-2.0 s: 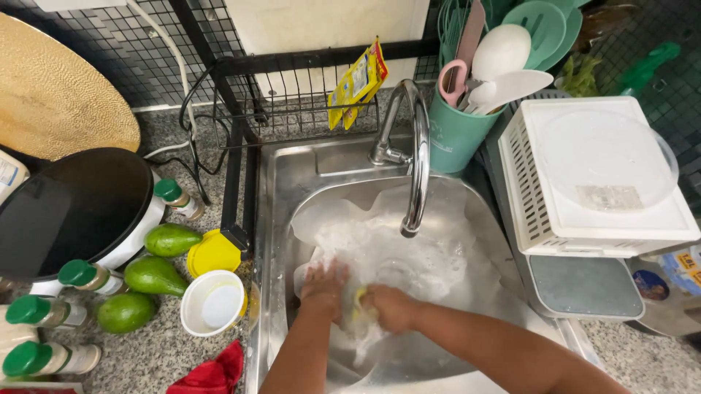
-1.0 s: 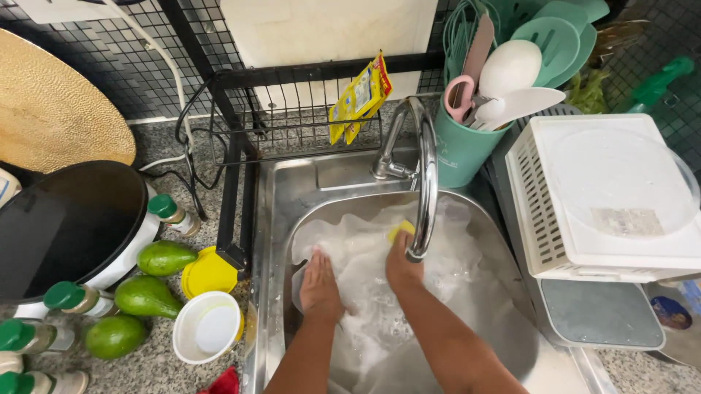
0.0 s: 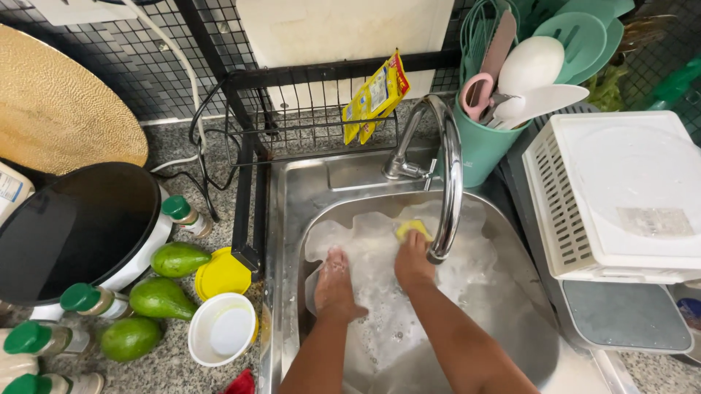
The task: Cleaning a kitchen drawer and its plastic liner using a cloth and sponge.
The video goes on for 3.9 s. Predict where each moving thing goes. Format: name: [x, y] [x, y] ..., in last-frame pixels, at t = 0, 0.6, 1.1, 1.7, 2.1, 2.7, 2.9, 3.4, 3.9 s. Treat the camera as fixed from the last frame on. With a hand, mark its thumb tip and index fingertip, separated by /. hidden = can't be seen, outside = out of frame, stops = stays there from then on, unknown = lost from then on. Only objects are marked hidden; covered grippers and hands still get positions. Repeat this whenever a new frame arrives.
yellow sponge: [413, 230] [433, 216] [356, 244] [394, 227] [327, 238] [326, 238] [362, 251] [398, 268] hidden
translucent plastic drawer liner: [405, 291] [397, 293] [402, 289] [400, 293] [415, 290] [410, 291] [411, 292] [391, 259] [399, 276]
left hand: [368, 312]/[340, 250] [366, 307]/[358, 257] [346, 271]/[331, 242] [342, 279]/[320, 241] [330, 266]/[320, 258] [326, 273]/[312, 265] [330, 276]/[322, 245] [336, 237]/[344, 218] [384, 280]/[388, 272]
right hand: [402, 257]/[406, 245] [432, 240]/[432, 228] [365, 260]/[356, 245] [380, 248]/[394, 222] [330, 242]/[326, 241] [326, 251]/[330, 240] [363, 266]/[362, 248] [409, 279]/[403, 253] [368, 304]/[364, 284]

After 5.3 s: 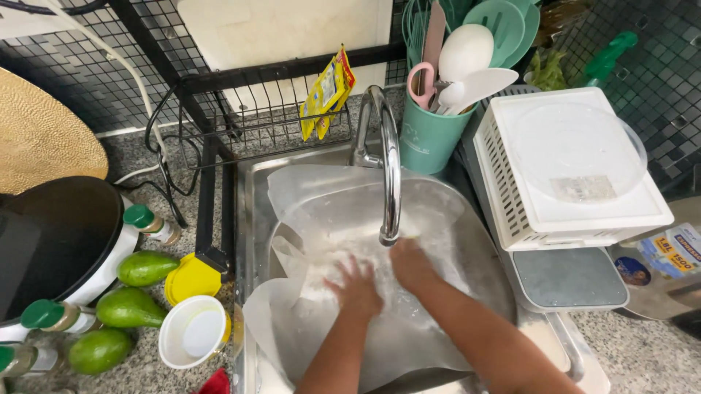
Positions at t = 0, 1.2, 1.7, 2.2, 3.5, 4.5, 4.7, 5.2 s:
yellow sponge: [403, 241] [392, 260] [398, 254] [400, 252] [398, 251] [340, 252] [347, 268] [370, 252]
left hand: [375, 302]/[365, 260] [372, 319]/[342, 276] [372, 325]/[347, 275] [376, 323]/[345, 276] [342, 313]/[333, 264] [328, 284]/[322, 257] [331, 277]/[319, 259] [345, 330]/[331, 271]
right hand: [401, 262]/[399, 255] [398, 297]/[394, 264] [393, 285]/[393, 259] [407, 287]/[403, 257] [407, 281]/[401, 263] [357, 285]/[349, 268] [354, 307]/[341, 285] [366, 302]/[369, 259]

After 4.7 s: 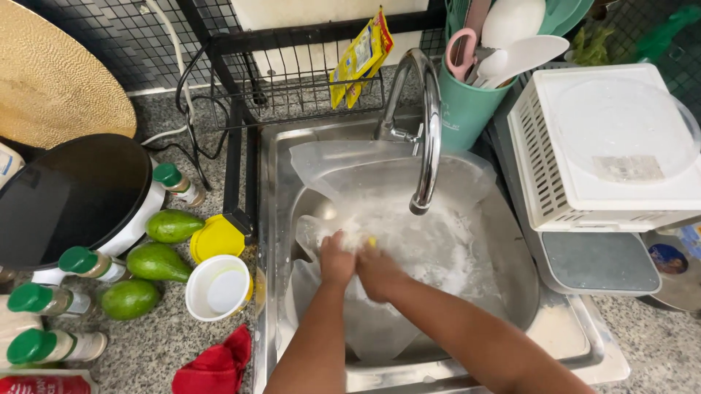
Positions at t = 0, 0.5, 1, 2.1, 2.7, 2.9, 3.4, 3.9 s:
yellow sponge: [369, 242] [394, 228] [415, 233] [376, 251] [364, 244] [365, 236] [363, 257] [348, 255]
translucent plastic drawer liner: [390, 250] [387, 255] [400, 256] [415, 246] [413, 248] [417, 253] [420, 259] [422, 259]
left hand: [352, 249]/[340, 231] [363, 300]/[353, 244] [365, 274]/[368, 237] [353, 260]/[352, 234] [365, 309]/[348, 270] [359, 316]/[356, 263] [350, 287]/[354, 280] [341, 288]/[331, 260]
right hand: [373, 280]/[361, 258] [387, 276]/[392, 235] [410, 278]/[412, 239] [394, 286]/[378, 262] [387, 282]/[368, 265] [383, 270]/[363, 244] [387, 275]/[362, 266] [367, 280]/[349, 263]

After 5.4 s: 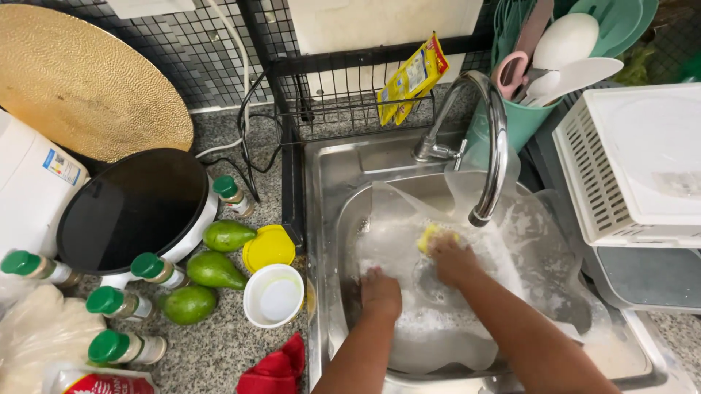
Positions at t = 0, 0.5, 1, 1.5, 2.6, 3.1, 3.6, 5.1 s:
yellow sponge: [435, 239] [392, 245] [438, 273] [462, 241] [374, 298] [382, 269] [389, 243] [458, 261]
translucent plastic drawer liner: [462, 268] [466, 259] [458, 260] [458, 250] [456, 255] [454, 247] [459, 243] [453, 243]
left hand: [389, 301]/[385, 282] [389, 279]/[389, 278] [414, 315]/[408, 265] [415, 293]/[403, 254] [394, 252]/[389, 243] [396, 254]/[383, 254] [382, 223]/[382, 238] [407, 289]/[394, 240]
right hand: [443, 269]/[432, 248] [420, 272]/[395, 256] [446, 313]/[437, 295] [440, 273]/[448, 241] [409, 332]/[372, 304] [398, 309]/[378, 277] [388, 284]/[373, 248] [464, 310]/[458, 270]

